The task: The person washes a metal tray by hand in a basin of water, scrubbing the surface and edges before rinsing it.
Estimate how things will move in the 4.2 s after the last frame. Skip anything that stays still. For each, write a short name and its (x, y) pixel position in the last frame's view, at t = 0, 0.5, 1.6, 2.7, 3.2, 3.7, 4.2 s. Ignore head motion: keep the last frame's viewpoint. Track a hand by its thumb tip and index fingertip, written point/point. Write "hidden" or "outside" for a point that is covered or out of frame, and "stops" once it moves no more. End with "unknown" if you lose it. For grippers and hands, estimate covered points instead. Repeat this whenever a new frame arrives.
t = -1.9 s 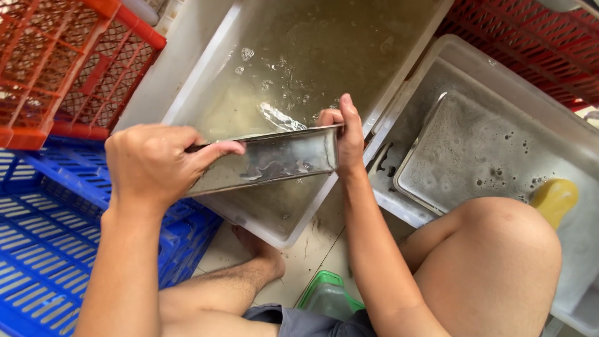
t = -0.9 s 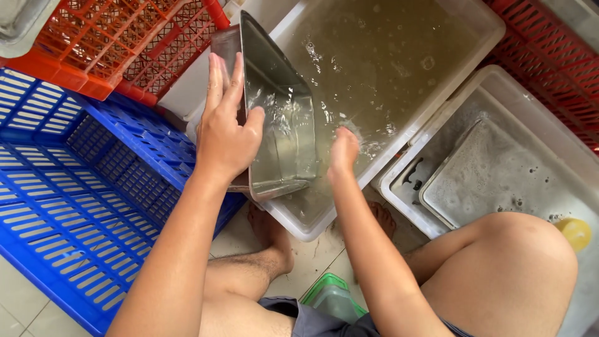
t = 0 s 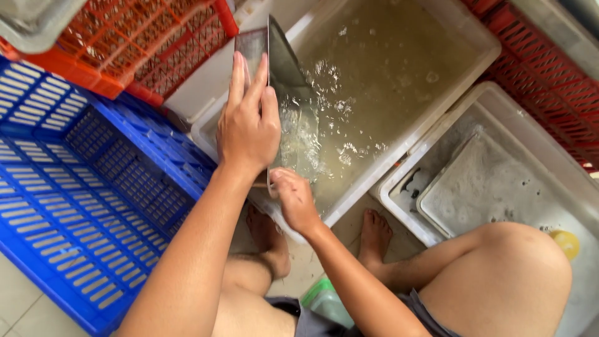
rectangular stainless steel tray: (281, 112) (287, 106) (279, 97) (299, 106) (353, 139) (417, 177) (425, 146)
left hand: (267, 88)/(266, 56) (274, 88)/(274, 54) (286, 87)/(281, 51) (314, 96)/(308, 57) (362, 142)/(373, 114) (334, 162)/(328, 142) (268, 140)/(291, 144)
right hand: (277, 172)/(278, 194) (275, 146)/(265, 137) (293, 37)/(289, 5) (340, 96)/(325, 102) (371, 95)/(361, 112) (557, 167)/(508, 162) outside/(570, 123)

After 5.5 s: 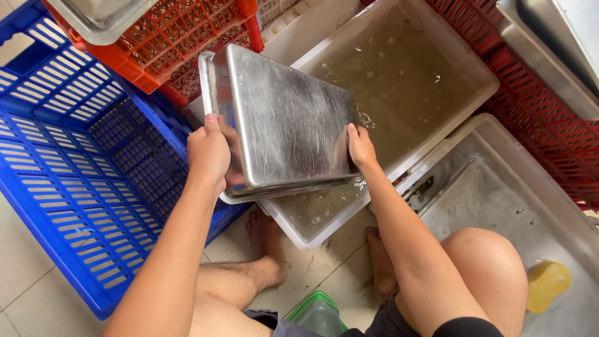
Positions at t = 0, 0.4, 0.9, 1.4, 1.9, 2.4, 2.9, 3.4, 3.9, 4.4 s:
rectangular stainless steel tray: (285, 124) (286, 130) (284, 125) (289, 121) (288, 120) (301, 119) (299, 119) (297, 118) (291, 121) (289, 121)
left hand: (212, 110)/(235, 124) (245, 103)/(250, 126) (239, 97)/(250, 115) (255, 90)/(274, 113) (261, 98)/(272, 112) (271, 94)/(279, 112) (266, 92)/(266, 113) (264, 94)/(263, 114) (254, 96)/(254, 115) (246, 98)/(246, 116)
right hand: (350, 124)/(356, 127) (337, 143)/(342, 149) (355, 133)/(347, 123) (305, 132)/(306, 109) (297, 136)/(309, 111) (320, 144)/(325, 121) (317, 130)/(325, 110) (316, 100)/(321, 81) (309, 87)/(316, 71) (304, 91)/(311, 72)

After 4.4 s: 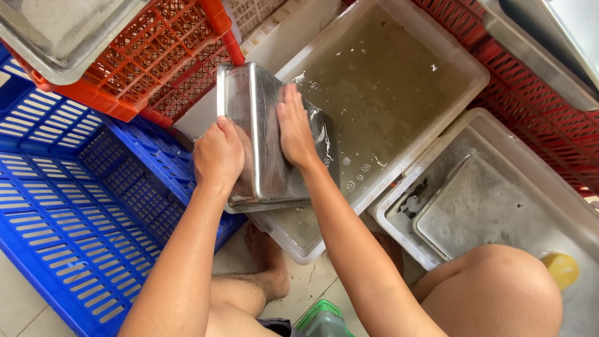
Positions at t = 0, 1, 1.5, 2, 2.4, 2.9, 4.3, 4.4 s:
rectangular stainless steel tray: (271, 137) (278, 133) (283, 132) (288, 129) (287, 129) (280, 134) (308, 128) (312, 131)
left hand: (223, 119)/(227, 135) (219, 118)/(220, 132) (227, 114)/(228, 131) (234, 111)/(229, 126) (266, 107)/(237, 122) (261, 113)/(214, 117) (283, 101)/(294, 101) (289, 104)/(300, 98)
right hand: (282, 106)/(289, 85) (290, 122)/(296, 98) (355, 141)/(348, 138) (297, 164)/(294, 137) (300, 103)/(311, 90) (335, 134)/(342, 133) (362, 51)/(349, 35) (349, 47)/(329, 34)

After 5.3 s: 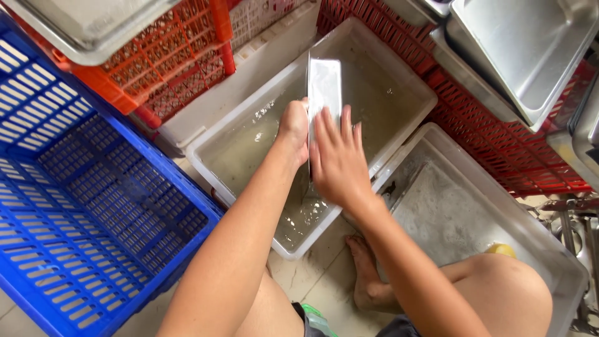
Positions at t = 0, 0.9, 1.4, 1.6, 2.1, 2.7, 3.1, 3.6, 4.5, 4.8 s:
rectangular stainless steel tray: (324, 117) (327, 137) (323, 134) (319, 130) (316, 127) (315, 163) (329, 175) (342, 176) (319, 172) (315, 172)
left hand: (313, 91)/(336, 97) (312, 103)/(324, 112) (303, 111)/(320, 119) (299, 111)/(317, 121) (296, 109)/(310, 119) (306, 92)/(316, 106) (316, 87)/(332, 117) (330, 83)/(342, 118) (327, 89)/(320, 121) (314, 99)/(320, 119)
right hand: (312, 147)/(315, 119) (314, 101)/(317, 73) (314, 122)/(314, 94) (310, 171)/(310, 140) (307, 172)/(308, 142) (318, 138)/(328, 104) (333, 126)/(334, 95) (343, 119)/(346, 88) (348, 134)/(343, 124) (338, 171)/(339, 168)

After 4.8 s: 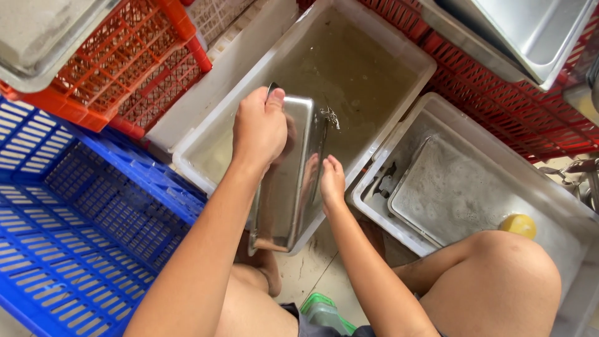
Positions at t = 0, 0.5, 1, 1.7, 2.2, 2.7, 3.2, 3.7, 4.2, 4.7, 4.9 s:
rectangular stainless steel tray: (285, 173) (277, 153) (239, 158) (226, 175) (251, 155) (289, 135) (300, 131) (290, 135) (284, 148) (271, 160) (287, 147)
left hand: (273, 93)/(284, 114) (306, 85)/(278, 124) (269, 74)/(254, 118) (268, 74)/(268, 106) (283, 71)/(272, 109) (313, 66)/(296, 106) (317, 60)/(297, 100) (330, 55)/(311, 96) (337, 78)/(313, 102) (344, 121)/(319, 129) (289, 128)/(267, 133)
right hand: (325, 162)/(329, 158) (331, 158)/(326, 160) (324, 95)/(316, 88) (297, 101)/(285, 112) (315, 129)/(322, 129) (330, 156)/(322, 163) (333, 162)/(326, 156) (329, 97)/(317, 92) (350, 107)/(327, 98) (348, 121)/(331, 135) (362, 99)/(340, 112)

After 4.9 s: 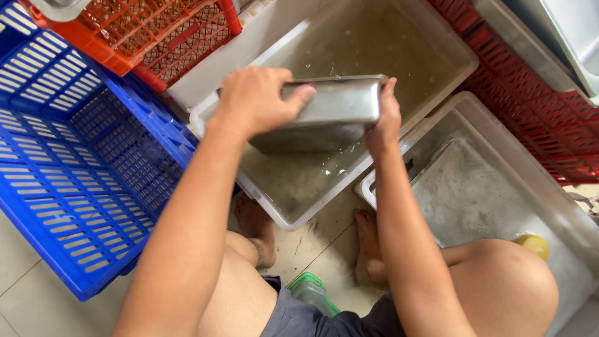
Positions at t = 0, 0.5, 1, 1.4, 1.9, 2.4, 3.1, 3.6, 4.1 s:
rectangular stainless steel tray: (304, 114) (311, 98) (285, 83) (267, 91) (271, 71) (284, 71) (275, 77) (271, 70) (275, 44)
left hand: (310, 91)/(286, 95) (284, 83)/(276, 102) (293, 112)/(292, 112) (288, 93)/(286, 115) (297, 65)/(291, 81) (310, 58)/(322, 72) (282, 67)/(302, 75) (252, 39)/(269, 41) (322, 55)/(317, 66)
right hand: (393, 74)/(366, 87) (356, 121)/(352, 123) (343, 140)/(338, 138) (351, 130)/(345, 126) (368, 81)/(360, 70) (368, 73)/(349, 67) (328, 123)/(313, 136) (328, 145)/(316, 148) (364, 131)/(363, 117)

